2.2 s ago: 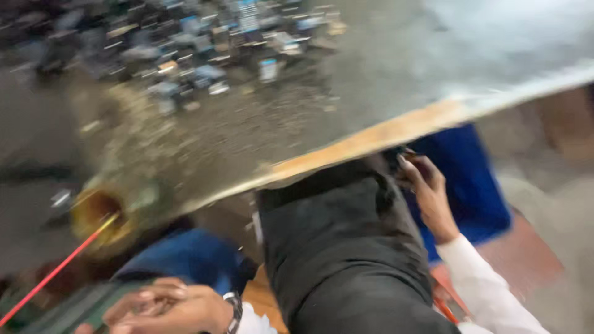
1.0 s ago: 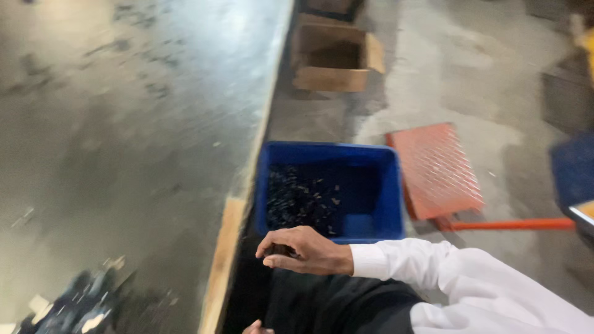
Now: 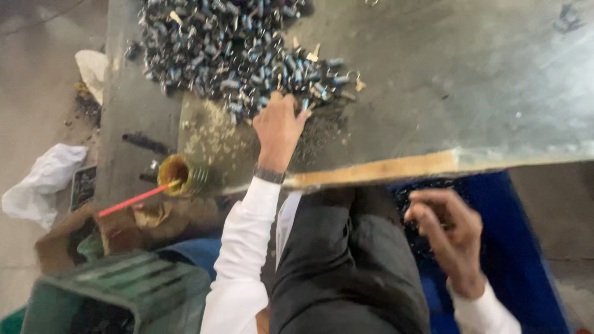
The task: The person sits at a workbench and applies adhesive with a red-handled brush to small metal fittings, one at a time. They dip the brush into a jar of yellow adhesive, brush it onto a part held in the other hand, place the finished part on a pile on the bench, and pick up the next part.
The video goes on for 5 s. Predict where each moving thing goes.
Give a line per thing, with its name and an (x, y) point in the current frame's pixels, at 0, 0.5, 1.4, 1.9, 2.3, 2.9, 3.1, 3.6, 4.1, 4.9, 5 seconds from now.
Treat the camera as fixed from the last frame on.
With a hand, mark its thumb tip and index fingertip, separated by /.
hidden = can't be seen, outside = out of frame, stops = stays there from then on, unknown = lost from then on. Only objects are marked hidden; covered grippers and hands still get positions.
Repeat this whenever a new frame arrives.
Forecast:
metal lock cylinder with keys: (303, 105) (331, 136) (376, 195) (355, 197) (338, 214) (346, 215) (342, 209) (347, 212) (338, 212) stops
left hand: (307, 109)/(296, 107) (328, 146)/(322, 133) (344, 184)/(340, 157) (319, 187)/(318, 182) (310, 205)/(307, 194) (313, 208)/(315, 206) (314, 208)/(316, 205) (316, 210)/(317, 206) (325, 215)/(324, 210) stops
right hand: (418, 208)/(415, 197) (374, 184)/(379, 172) (378, 203)/(364, 201) (357, 203)/(347, 202) (335, 220)/(342, 216) (355, 213)/(342, 217) (346, 215)/(340, 212) (354, 213)/(344, 212) (340, 219)/(338, 215) (336, 220)/(336, 217) (335, 220)/(335, 217)

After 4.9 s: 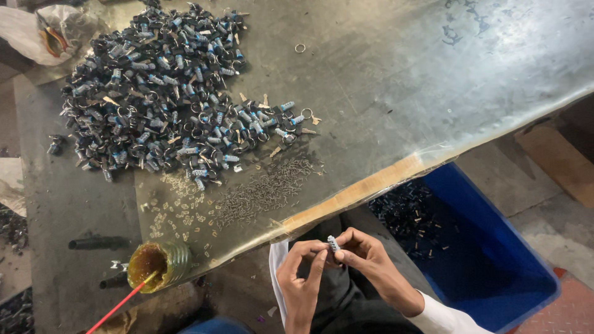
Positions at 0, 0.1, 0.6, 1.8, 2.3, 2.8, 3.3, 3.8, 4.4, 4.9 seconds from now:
left hand: (325, 252)/(323, 248) (325, 252)/(322, 248) (325, 248)/(323, 244) (324, 246)/(323, 242) (324, 246)/(325, 242) (325, 245)/(324, 242) (322, 245)/(321, 242) (314, 249)/(309, 244) (317, 250)/(311, 247) (313, 252)/(307, 248)

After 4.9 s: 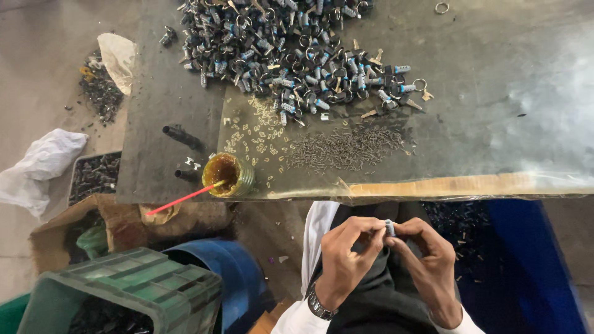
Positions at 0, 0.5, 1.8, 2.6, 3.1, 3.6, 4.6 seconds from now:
red-handled brush: (186, 198) (186, 198) (186, 196) (238, 221) (340, 218) (348, 221) (192, 206)
metal lock cylinder with keys: (390, 228) (387, 232) (369, 231) (370, 232) (411, 232) (407, 237) hidden
left hand: (381, 230)/(378, 224) (378, 235)/(373, 229) (188, 197)/(170, 187) (222, 217)/(232, 220) (322, 210)/(326, 212) (328, 213)/(331, 214) (203, 226)/(181, 224)
right hand: (389, 240)/(393, 230) (387, 245)/(395, 234) (372, 240)/(372, 234) (378, 240)/(376, 236) (414, 242)/(415, 239) (411, 246)/(412, 241) (484, 229)/(500, 212)

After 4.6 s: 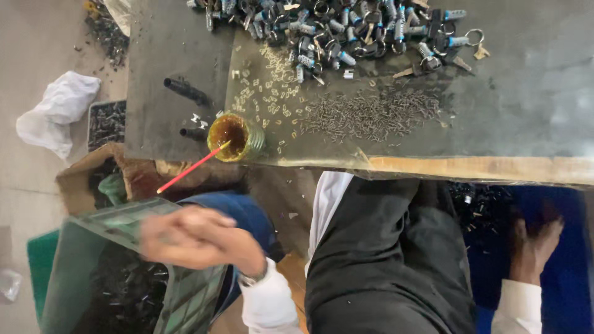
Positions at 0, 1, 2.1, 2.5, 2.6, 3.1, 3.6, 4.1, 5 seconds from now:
metal lock cylinder with keys: hidden (429, 192) (435, 203) (429, 204) (427, 206) (438, 207) (429, 209) (437, 201) (430, 192)
left hand: (200, 193)/(178, 189) (418, 186)/(416, 168) (404, 189)/(404, 184) (402, 191)/(402, 194) (405, 191)/(406, 193) (413, 197)/(414, 191) (410, 203)/(409, 197) (407, 197)/(409, 192) (395, 196)/(397, 190)
right hand: (513, 208)/(537, 192) (431, 228)/(430, 219) (440, 210)/(419, 205) (431, 210)/(416, 206) (431, 211)/(416, 208) (445, 206)/(425, 209) (446, 207)/(425, 210) (444, 197)/(428, 191) (434, 201)/(427, 191)

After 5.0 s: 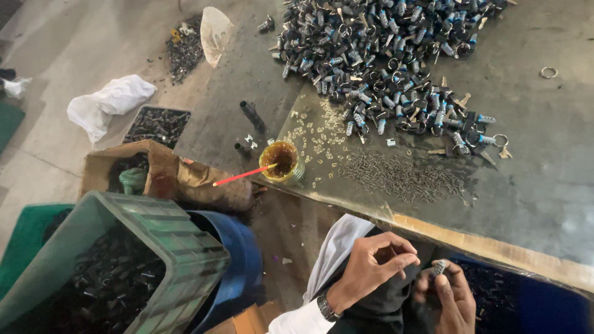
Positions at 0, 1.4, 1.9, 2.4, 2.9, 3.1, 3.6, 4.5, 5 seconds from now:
red-handled brush: (245, 174) (245, 174) (245, 174) (245, 174) (245, 174) (245, 174) (246, 178) (352, 231) (358, 236)
metal lock cylinder with keys: (438, 268) (424, 283) (426, 286) (428, 285) (424, 290) (424, 287) (407, 277) (416, 273) (430, 274)
left hand: (410, 257)/(412, 253) (415, 285)/(413, 276) (416, 286)/(415, 278) (416, 285)/(415, 278) (413, 283)/(415, 279) (343, 232)/(342, 224) (244, 175)/(242, 171) (330, 222)/(337, 221) (338, 224)/(344, 227)
right hand: (441, 278)/(436, 267) (419, 294)/(436, 295) (421, 293)/(434, 300) (423, 293)/(433, 301) (429, 301)/(434, 298) (427, 295)/(438, 291) (414, 289)/(421, 276) (418, 287)/(431, 282) (433, 288)/(448, 285)

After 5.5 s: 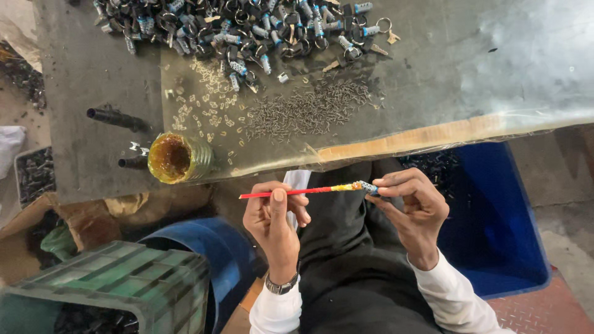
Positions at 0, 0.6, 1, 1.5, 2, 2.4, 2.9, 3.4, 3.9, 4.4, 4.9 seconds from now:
red-handled brush: (302, 191) (294, 191) (237, 192) (131, 183) stops
metal lock cylinder with keys: hidden hidden hidden hidden hidden (254, 79) (268, 97) (263, 77) (354, 177) (364, 180) (368, 184)
left hand: (277, 190)/(287, 189) (279, 192)/(284, 190) (215, 201)/(219, 197) (141, 218)/(105, 221) (263, 87)/(244, 57) (262, 85)/(253, 71) (282, 97)/(269, 78) (268, 91)/(258, 78) (354, 186)/(348, 174) (358, 189)/(358, 176) (363, 194)/(362, 180)
right hand: (370, 198)/(383, 191) (364, 194)/(377, 191) (377, 193)/(387, 190) (454, 166)/(466, 161) (450, 165)/(461, 151) (426, 176)/(430, 164) (382, 184)/(386, 169) (383, 192)/(383, 178) (363, 189)/(360, 171) (369, 197)/(375, 178) (367, 194)/(360, 171)

